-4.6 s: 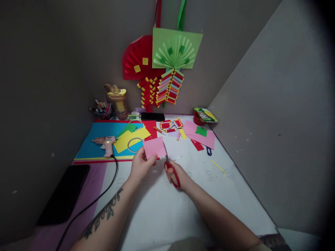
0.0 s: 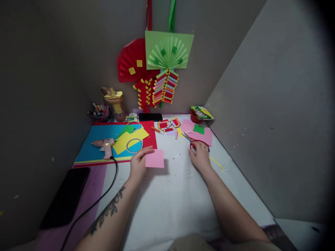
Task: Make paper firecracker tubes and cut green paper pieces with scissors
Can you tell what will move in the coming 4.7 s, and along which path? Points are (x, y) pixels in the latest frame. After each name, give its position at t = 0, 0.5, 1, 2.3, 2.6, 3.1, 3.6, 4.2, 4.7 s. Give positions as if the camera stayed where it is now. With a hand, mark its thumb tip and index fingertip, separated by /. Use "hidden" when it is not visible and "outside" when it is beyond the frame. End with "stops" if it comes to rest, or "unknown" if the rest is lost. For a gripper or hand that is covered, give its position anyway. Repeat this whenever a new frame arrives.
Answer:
pink paper square: (155, 159) (151, 144) (156, 154) (170, 158) stops
left hand: (149, 155)/(153, 151) (140, 149)/(146, 145) (154, 154)/(147, 142) (165, 169)/(170, 166) (164, 166)/(169, 163) (168, 172)/(171, 169) (169, 174)/(171, 169) (168, 175)/(170, 171) (167, 175)/(169, 171)
right hand: (190, 150)/(190, 144) (173, 160)/(173, 146) (177, 151)/(176, 144) (177, 155)/(177, 154) (176, 153)/(173, 152) (174, 151)/(173, 145) (176, 152)/(171, 147) (181, 131)/(181, 125) (179, 133)/(178, 127)

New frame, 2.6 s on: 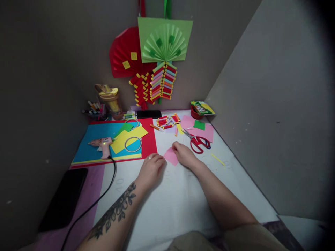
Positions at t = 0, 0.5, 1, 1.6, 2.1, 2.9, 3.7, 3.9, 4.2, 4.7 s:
red-handled scissors: (196, 142) (196, 142) (196, 142) (196, 142) (196, 142) (196, 142) (207, 139) (210, 141) (189, 159) (174, 175)
small yellow paper piece: (180, 129) (180, 129) (180, 129) (180, 129) (180, 131) (164, 159) (161, 154) (158, 154) (156, 151) (157, 147)
left hand: (163, 164)/(168, 162) (167, 171)/(170, 168) (168, 173)/(171, 167) (167, 174)/(170, 169) (167, 174)/(169, 170) (164, 162)/(164, 165) (160, 156)/(160, 158) (158, 155)/(157, 157) (158, 153)/(157, 154) (161, 150)/(158, 155)
right hand: (176, 151)/(172, 150) (174, 149)/(173, 143) (176, 150)/(171, 145) (181, 128)/(180, 122) (178, 130)/(178, 124) (166, 154)/(168, 154) (203, 137)/(202, 136) (210, 136)/(197, 138) (182, 153)/(182, 155) (169, 170)/(169, 169)

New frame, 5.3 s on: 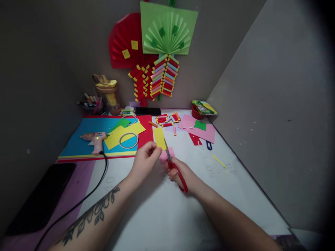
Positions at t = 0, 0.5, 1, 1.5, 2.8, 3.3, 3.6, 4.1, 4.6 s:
small yellow paper piece: (160, 139) (160, 139) (160, 138) (160, 138) (159, 140) (157, 143) stops
right hand: (169, 170)/(166, 170) (169, 170)/(167, 169) (169, 169)/(167, 169) (167, 169)/(167, 169) (165, 169)/(170, 172) (164, 172)/(168, 172) stops

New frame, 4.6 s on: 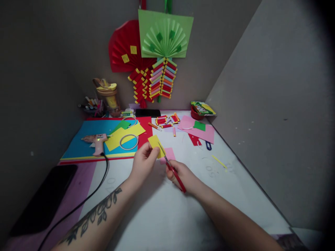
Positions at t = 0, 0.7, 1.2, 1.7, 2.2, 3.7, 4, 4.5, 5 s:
small yellow paper piece: (156, 146) (159, 148) (158, 148) (159, 150) (159, 151) (161, 154) stops
left hand: (158, 148)/(158, 153) (160, 150)/(162, 151) (161, 149)/(162, 151) (159, 148)/(156, 155) (159, 148)/(156, 155) (161, 150)/(159, 156) (161, 150)/(160, 156) (159, 148)/(157, 153) (161, 149)/(158, 145)

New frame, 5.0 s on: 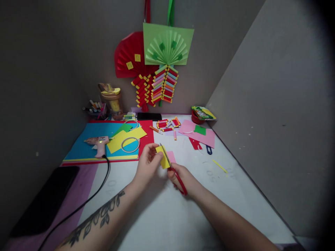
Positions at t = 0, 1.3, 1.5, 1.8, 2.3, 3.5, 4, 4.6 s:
red-handled scissors: (174, 172) (184, 157) (183, 159) (192, 150) (186, 157) (172, 175) stops
small yellow paper piece: (163, 157) (158, 155) (162, 159) (156, 154) (165, 158) (157, 143) stops
thin yellow paper strip: hidden (164, 157) (168, 161) (176, 148) stops
left hand: (162, 153)/(159, 148) (162, 153)/(161, 149) (167, 157)/(166, 151) (161, 152)/(158, 150) (166, 156)/(163, 155) (161, 153)/(157, 150) stops
right hand: (165, 172)/(168, 176) (172, 161)/(176, 161) (170, 162)/(176, 161) (180, 153)/(185, 153) (173, 161)/(177, 158) (163, 174)/(165, 175) stops

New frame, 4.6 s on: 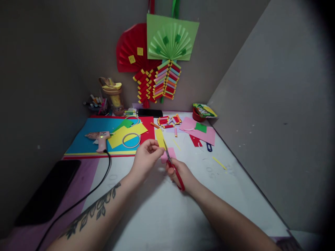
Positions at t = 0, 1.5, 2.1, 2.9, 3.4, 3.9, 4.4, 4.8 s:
small yellow paper piece: (160, 139) (161, 143) (161, 143) (159, 145) (161, 147) (161, 148) (161, 150) (163, 151)
left hand: (165, 149)/(159, 145) (163, 148)/(160, 153) (163, 148)/(160, 153) (158, 145)/(155, 150) (160, 147)/(157, 152) stops

